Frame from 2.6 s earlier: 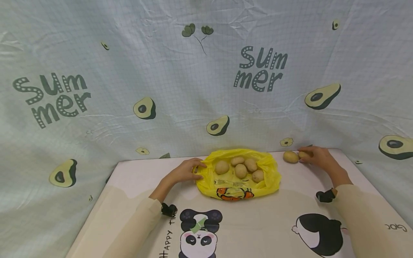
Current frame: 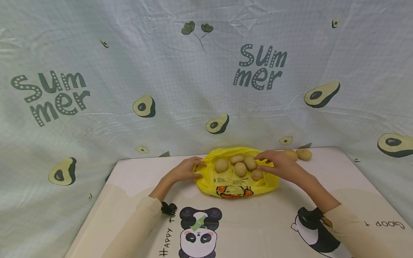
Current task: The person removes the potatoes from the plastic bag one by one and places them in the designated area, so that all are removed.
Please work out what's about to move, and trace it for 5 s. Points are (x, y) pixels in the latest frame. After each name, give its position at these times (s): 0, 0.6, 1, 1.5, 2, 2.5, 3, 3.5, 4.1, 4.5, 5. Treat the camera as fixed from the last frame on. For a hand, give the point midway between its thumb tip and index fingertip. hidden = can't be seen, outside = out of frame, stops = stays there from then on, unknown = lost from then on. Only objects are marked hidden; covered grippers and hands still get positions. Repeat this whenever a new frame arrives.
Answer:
right hand: (255, 164) (246, 169) (242, 169) (237, 169) (235, 170) (235, 173) (237, 178) (235, 179) (235, 180) (235, 176) (238, 178)

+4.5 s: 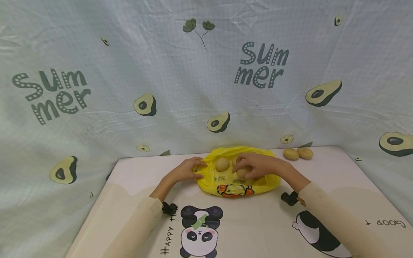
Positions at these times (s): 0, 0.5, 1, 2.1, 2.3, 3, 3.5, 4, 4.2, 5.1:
yellow-brown potato: (243, 172) (247, 171) (250, 172) (253, 172) (254, 172) (258, 172) (261, 171) (264, 170) (266, 170) (277, 171)
right hand: (236, 174) (239, 177) (242, 179) (244, 176) (244, 176) (248, 176) (252, 176) (255, 175) (256, 175) (268, 175)

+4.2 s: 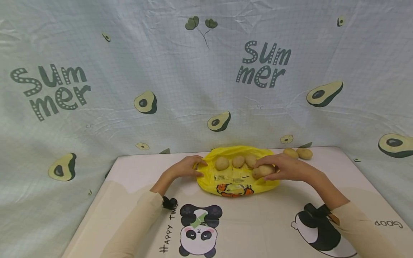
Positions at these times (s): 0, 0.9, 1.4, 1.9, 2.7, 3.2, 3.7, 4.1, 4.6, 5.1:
yellow-brown potato: (267, 170) (277, 171) (285, 170) (292, 169) (303, 171) (308, 171) (312, 170) (316, 165) (321, 158) (325, 157)
right hand: (257, 174) (268, 175) (275, 174) (282, 174) (293, 176) (299, 176) (302, 175) (307, 168) (312, 160) (314, 159)

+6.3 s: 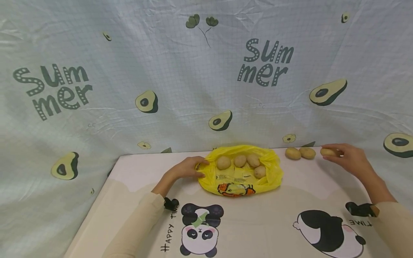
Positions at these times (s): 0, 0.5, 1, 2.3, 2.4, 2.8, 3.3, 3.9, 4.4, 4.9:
right hand: (320, 153) (321, 153) (324, 154) (317, 151) (316, 151) (316, 153) (317, 154) (317, 153) (302, 149) (274, 154)

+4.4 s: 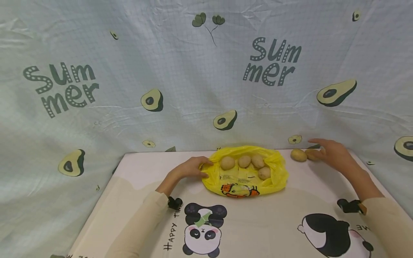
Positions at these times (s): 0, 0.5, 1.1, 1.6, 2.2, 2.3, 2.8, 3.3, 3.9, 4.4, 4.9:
right hand: (307, 149) (279, 154) (262, 160) (253, 160) (244, 161) (241, 162) (231, 162) (226, 163) (220, 164) (221, 166) (222, 168)

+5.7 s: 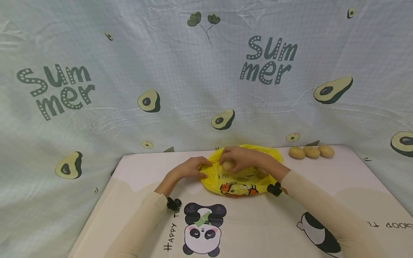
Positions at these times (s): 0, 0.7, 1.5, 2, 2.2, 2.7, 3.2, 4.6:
yellow-brown potato: (228, 165) (235, 163) (241, 164) (250, 161) (255, 160) (266, 159) (276, 157) (307, 164)
right hand: (223, 169) (228, 169) (232, 170) (241, 166) (245, 165) (256, 162) (266, 161) (296, 165)

